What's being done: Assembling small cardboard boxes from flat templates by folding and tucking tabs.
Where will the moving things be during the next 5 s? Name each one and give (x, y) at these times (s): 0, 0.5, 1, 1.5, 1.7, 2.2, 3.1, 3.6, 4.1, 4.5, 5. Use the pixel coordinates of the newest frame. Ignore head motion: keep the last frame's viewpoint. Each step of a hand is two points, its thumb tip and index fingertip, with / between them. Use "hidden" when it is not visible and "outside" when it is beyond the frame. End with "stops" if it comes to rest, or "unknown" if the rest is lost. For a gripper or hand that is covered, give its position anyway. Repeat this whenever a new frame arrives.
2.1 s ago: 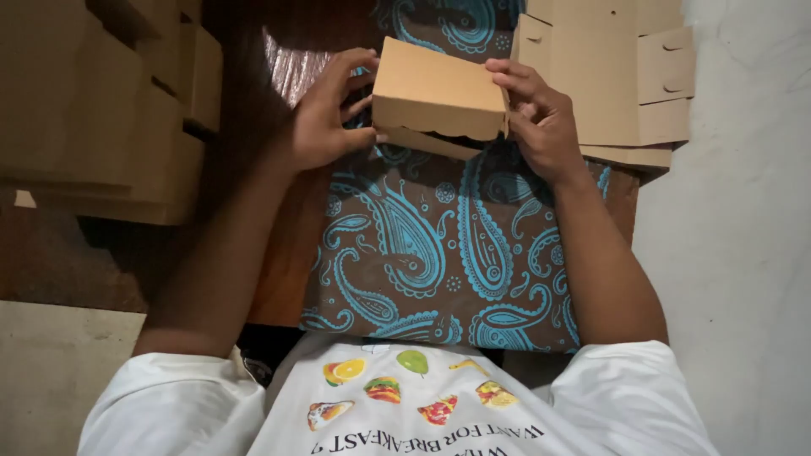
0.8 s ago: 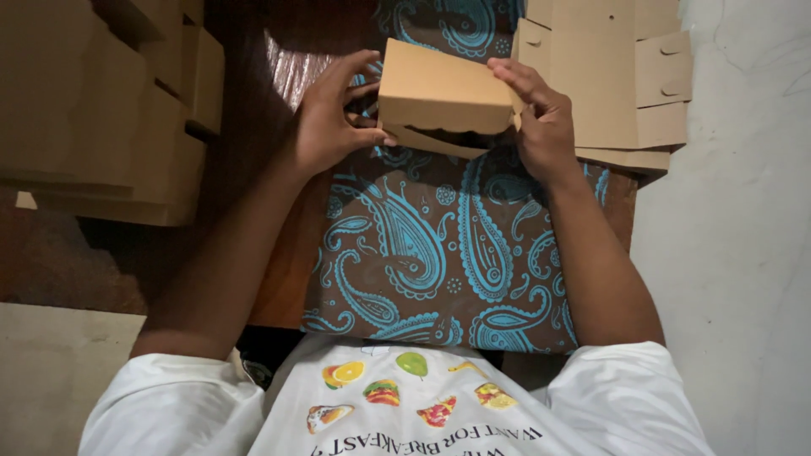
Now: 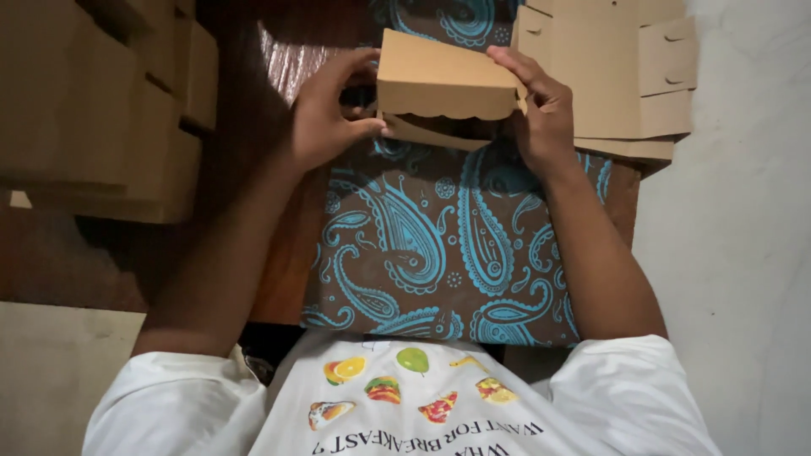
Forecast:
small brown cardboard box: (450, 86) (437, 90) (433, 94) (425, 86) (425, 83) (423, 83) (420, 84) (423, 83) (426, 84) (425, 82) (412, 89)
left hand: (393, 131)/(379, 54) (389, 131)/(393, 59) (408, 141)/(401, 78) (393, 131)/(397, 71) (393, 127)/(394, 66) (396, 136)/(393, 63) (385, 124)/(388, 57) (388, 122)/(389, 58) (391, 122)/(391, 58) (387, 118)/(384, 53) (440, 139)/(397, 129)
right hand: (498, 83)/(493, 56) (507, 102)/(488, 77) (469, 146)/(467, 100) (453, 140)/(466, 79) (454, 131)/(470, 80) (460, 126)/(470, 86) (484, 124)/(482, 101) (487, 128)/(493, 94) (491, 121)/(502, 74) (487, 111)/(488, 99) (479, 134)/(483, 130)

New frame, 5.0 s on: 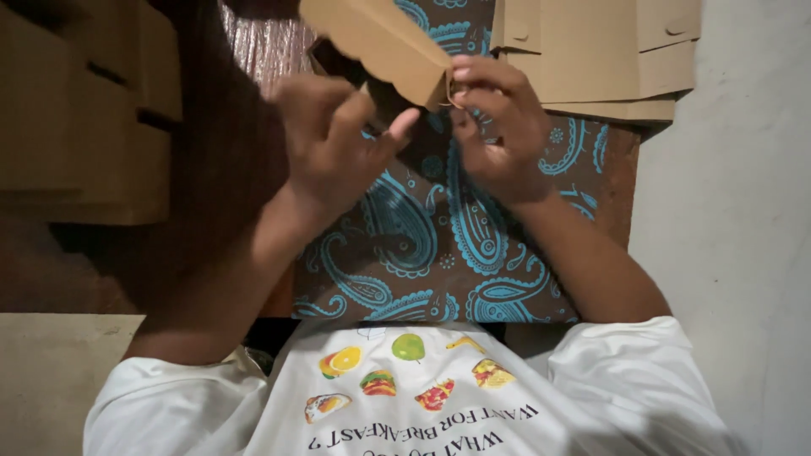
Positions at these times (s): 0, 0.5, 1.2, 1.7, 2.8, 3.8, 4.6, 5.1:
small brown cardboard box: (378, 58) (375, 68) (386, 60) (413, 59) (408, 31) stops
left hand: (414, 112)/(365, 104) (428, 145)/(427, 112) (419, 139)/(418, 128) (339, 71)/(332, 33) (342, 83)/(350, 22) (364, 84)/(353, 34) (346, 65)/(341, 13) (338, 59)/(321, 3)
right hand: (456, 103)/(460, 99) (451, 117)/(457, 113) (466, 101)/(472, 100) (496, 76)/(491, 67) (471, 90)/(474, 83) (476, 93)/(471, 87) (458, 75)/(468, 40) (458, 86)/outside

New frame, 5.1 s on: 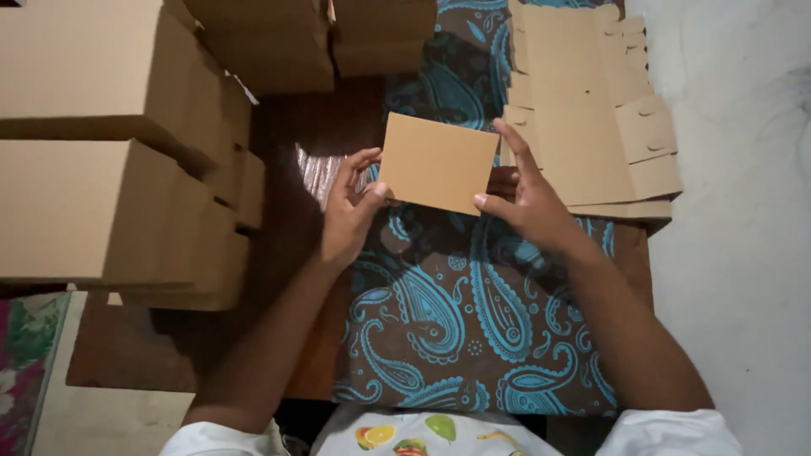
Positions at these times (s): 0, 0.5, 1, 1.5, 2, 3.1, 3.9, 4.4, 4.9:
small brown cardboard box: (438, 163) (308, 101) outside hidden hidden hidden hidden hidden hidden
bunch of flat cardboard templates: (583, 108) (583, 108) (583, 108) (583, 108) (583, 108) (583, 108) (583, 108) (587, 135) (585, 129)
left hand: (384, 185)/(373, 147) (395, 191)/(394, 165) (402, 198)/(404, 174) (399, 192)/(404, 174) (415, 201)/(419, 186) (428, 194)/(429, 193) (428, 196)/(429, 194) (427, 196)/(428, 197) (436, 205)/(445, 190)
right hand: (477, 201)/(500, 122) outside (252, 2)/outside (273, 35)/outside (523, 187)/(534, 138) (535, 209)/(538, 179) (537, 208)/(538, 183) (595, 160)/(593, 160) (601, 162)/(598, 161)

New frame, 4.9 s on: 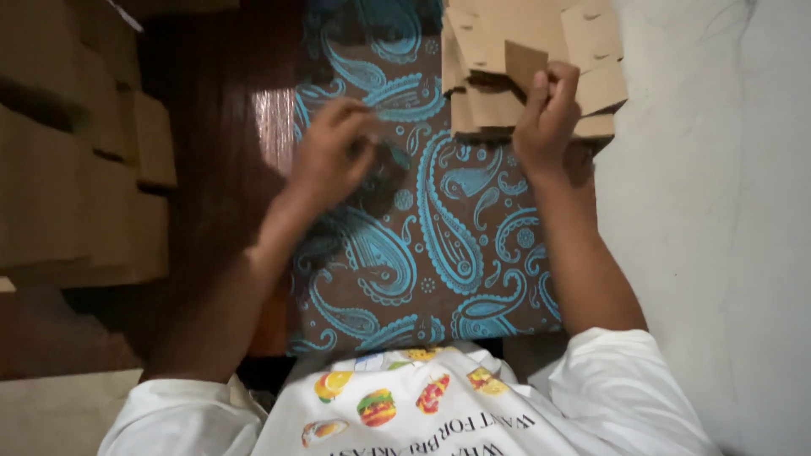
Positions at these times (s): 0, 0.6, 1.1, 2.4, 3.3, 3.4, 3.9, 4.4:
flat cardboard box template: hidden (478, 76) (528, 61) (374, 85) (379, 95) (378, 93) (385, 90) (375, 157)
bunch of flat cardboard templates: (526, 38) (548, 40) (604, 46) (545, 95) (547, 52) (547, 54) (554, 54) (531, 64)
left hand: (372, 141)/(379, 123) (472, 141)/(478, 99) (461, 120)/(465, 89) (287, 80)/(281, 56) (292, 84)/(297, 57) (291, 84)/(294, 59) (296, 90)/(297, 57) (287, 201)/(279, 172)
right hand: (544, 77)/(541, 76) (568, 75)/(565, 77) (622, 111)/(622, 101) (560, 126)/(603, 86) (509, 151)/(510, 107) (515, 144)/(503, 107) (526, 131)/(519, 102) (519, 134)/(525, 97)

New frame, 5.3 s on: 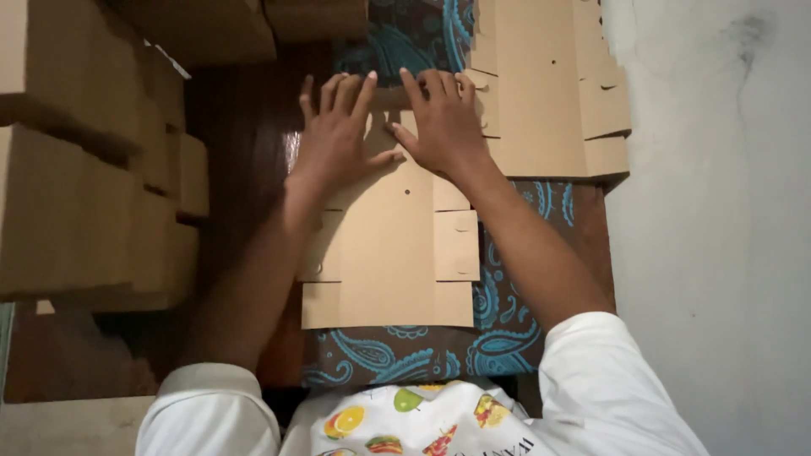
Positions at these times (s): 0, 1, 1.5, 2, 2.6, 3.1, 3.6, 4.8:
flat cardboard box template: (390, 203) (385, 208) (389, 184) (387, 160) (366, 150) (380, 150) (380, 175) (388, 189)
left hand: (401, 155)/(372, 75) (355, 126)/(348, 120) (405, 166)/(397, 146) (411, 170)/(402, 136) (382, 174)/(374, 130) (415, 185)/(403, 119) (411, 182)/(401, 175) (372, 139)/(372, 119)
right hand: (391, 125)/(404, 73) (422, 128)/(442, 125) (448, 79)/(438, 67) (452, 74)/(455, 34) (427, 94)/(438, 48) (410, 58)/(414, 30) (416, 109)/(426, 117) (385, 194)/(404, 122)

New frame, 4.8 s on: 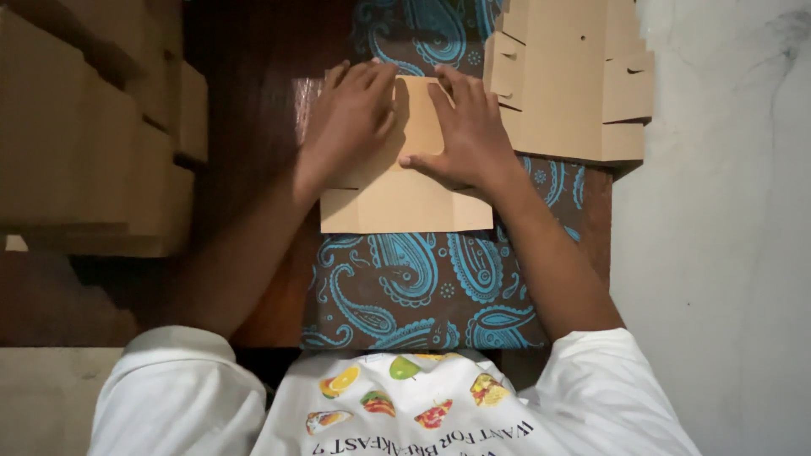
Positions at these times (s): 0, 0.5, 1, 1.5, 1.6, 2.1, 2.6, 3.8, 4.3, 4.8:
flat cardboard box template: (405, 155) (402, 156) (392, 163) (394, 184) (394, 203) (393, 204) (394, 197) (397, 119) (402, 104) (402, 92)
left hand: (395, 99)/(397, 77) (373, 65)/(385, 49) (401, 231)/(433, 183) (421, 263)/(443, 277) (399, 237)/(409, 192) (386, 184)/(400, 145) (369, 139)/(389, 107) (366, 199)/(392, 73) (368, 119)/(374, 113) (376, 182)/(386, 161)
right hand: (402, 160)/(429, 84) (419, 152)/(414, 94) (445, 149)/(441, 106) (428, 287)/(401, 206) (406, 300)/(402, 231) (416, 258)/(420, 216) (448, 154)/(453, 139) (417, 194)/(417, 71) (427, 155)/(429, 93) (438, 179)/(431, 160)

